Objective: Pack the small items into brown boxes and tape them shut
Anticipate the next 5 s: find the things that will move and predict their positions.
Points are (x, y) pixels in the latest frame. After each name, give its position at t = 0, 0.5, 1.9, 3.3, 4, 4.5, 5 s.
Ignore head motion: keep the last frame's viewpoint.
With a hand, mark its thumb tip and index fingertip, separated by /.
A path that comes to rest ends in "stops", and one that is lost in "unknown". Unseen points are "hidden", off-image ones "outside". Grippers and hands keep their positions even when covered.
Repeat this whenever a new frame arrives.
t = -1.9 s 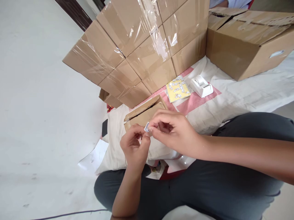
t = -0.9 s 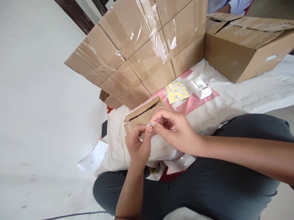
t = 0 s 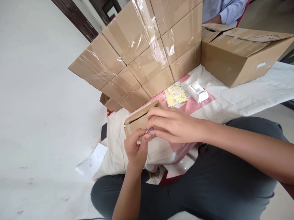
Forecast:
brown box with ragged flaps: (142, 120) (142, 120) (142, 120) (142, 120) (144, 128) (140, 131) (140, 135)
small white label sticker: (148, 131) (149, 131) (144, 139) (170, 112) hidden hidden hidden
left hand: (149, 132)/(150, 138) (150, 133)/(151, 136) (140, 142)/(144, 147) (123, 143)/(127, 146) (124, 140)/(125, 130) (123, 141)/(129, 131) (125, 140)/(134, 134)
right hand: (151, 130)/(151, 131) (153, 130)/(156, 134) (174, 99)/(172, 100) (172, 112)/(173, 113) (169, 121)/(165, 113) (165, 125)/(167, 119) (163, 152)/(161, 118)

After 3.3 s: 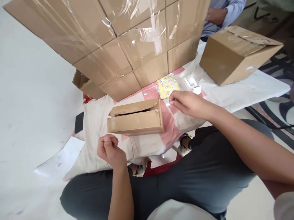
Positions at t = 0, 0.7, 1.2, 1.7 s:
brown box with ragged flaps: (136, 119) (137, 120) (132, 123) (133, 127)
left hand: (108, 137)/(114, 141) (109, 134)/(110, 121) (107, 134)/(115, 123) (110, 133)/(121, 127)
right hand: (170, 103)/(171, 105) (163, 114)/(159, 105) (160, 118)/(161, 111) (157, 146)/(156, 109)

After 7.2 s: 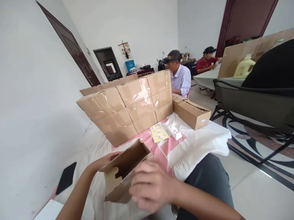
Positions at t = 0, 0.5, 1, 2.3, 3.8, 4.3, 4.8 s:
brown box with black print: (126, 171) (133, 174) (136, 180) (129, 171) (127, 163) stops
red snack packet: hidden (118, 155) (123, 166) hidden hidden hidden hidden
left hand: (121, 161)/(126, 155) (115, 162)/(117, 155) (117, 180)/(119, 168) (100, 172)/(115, 159) (129, 176)/(128, 159) stops
right hand: (130, 197)/(130, 192) (151, 160)/(149, 158) (151, 164)/(152, 163) (143, 157)/(142, 148) (174, 126)/(178, 127) (174, 127)/(183, 129) (176, 130)/(184, 131)

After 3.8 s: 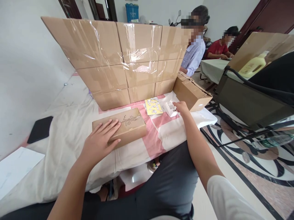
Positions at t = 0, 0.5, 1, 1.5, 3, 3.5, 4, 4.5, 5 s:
strip of clear tape: hidden hidden hidden hidden (172, 117) (111, 130) (103, 139) (94, 134) (103, 137)
left hand: (120, 139)/(120, 123) (120, 139)/(119, 124) (119, 139)/(120, 124) (119, 138)/(120, 124) (117, 138)/(120, 124) (104, 136)/(107, 127) (96, 137)/(97, 137) (68, 141)/(64, 147) (92, 136)/(96, 135)
right hand: (172, 104)/(176, 106) (172, 105)/(181, 109) (173, 108)/(182, 111) (171, 110)/(179, 112) (169, 115)/(175, 118) (106, 135)/(124, 140) (98, 149)/(107, 151) (104, 135)/(113, 134) (101, 144)/(107, 148)

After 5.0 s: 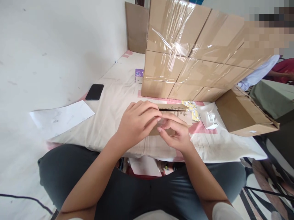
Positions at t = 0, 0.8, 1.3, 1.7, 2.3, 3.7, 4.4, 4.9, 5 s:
strip of clear tape: (161, 122) (152, 113) (152, 114) (152, 113) (153, 114) (159, 114) (157, 118) (153, 116) (154, 116)
left hand: (157, 117)/(159, 118) (145, 109)/(145, 112) (145, 111)/(146, 112) (147, 113)/(147, 109) (151, 114)/(146, 101) (151, 128)/(145, 103) (149, 129)/(140, 107) (145, 129)/(138, 114) (145, 129)/(138, 114)
right hand: (159, 128)/(163, 133) (161, 118)/(157, 111) (160, 118)/(156, 111) (160, 118)/(156, 111) (160, 118)/(156, 112) (197, 114)/(193, 112) (190, 117)/(189, 117) stops

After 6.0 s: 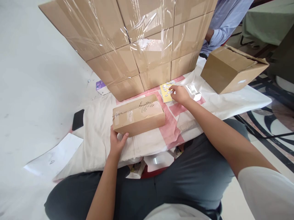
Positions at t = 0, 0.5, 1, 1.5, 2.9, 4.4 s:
right hand: (173, 95)/(169, 90) (171, 94)/(168, 91) (173, 94)/(170, 90) (171, 97)/(167, 93) (171, 100)/(166, 99) (170, 97)/(166, 96)

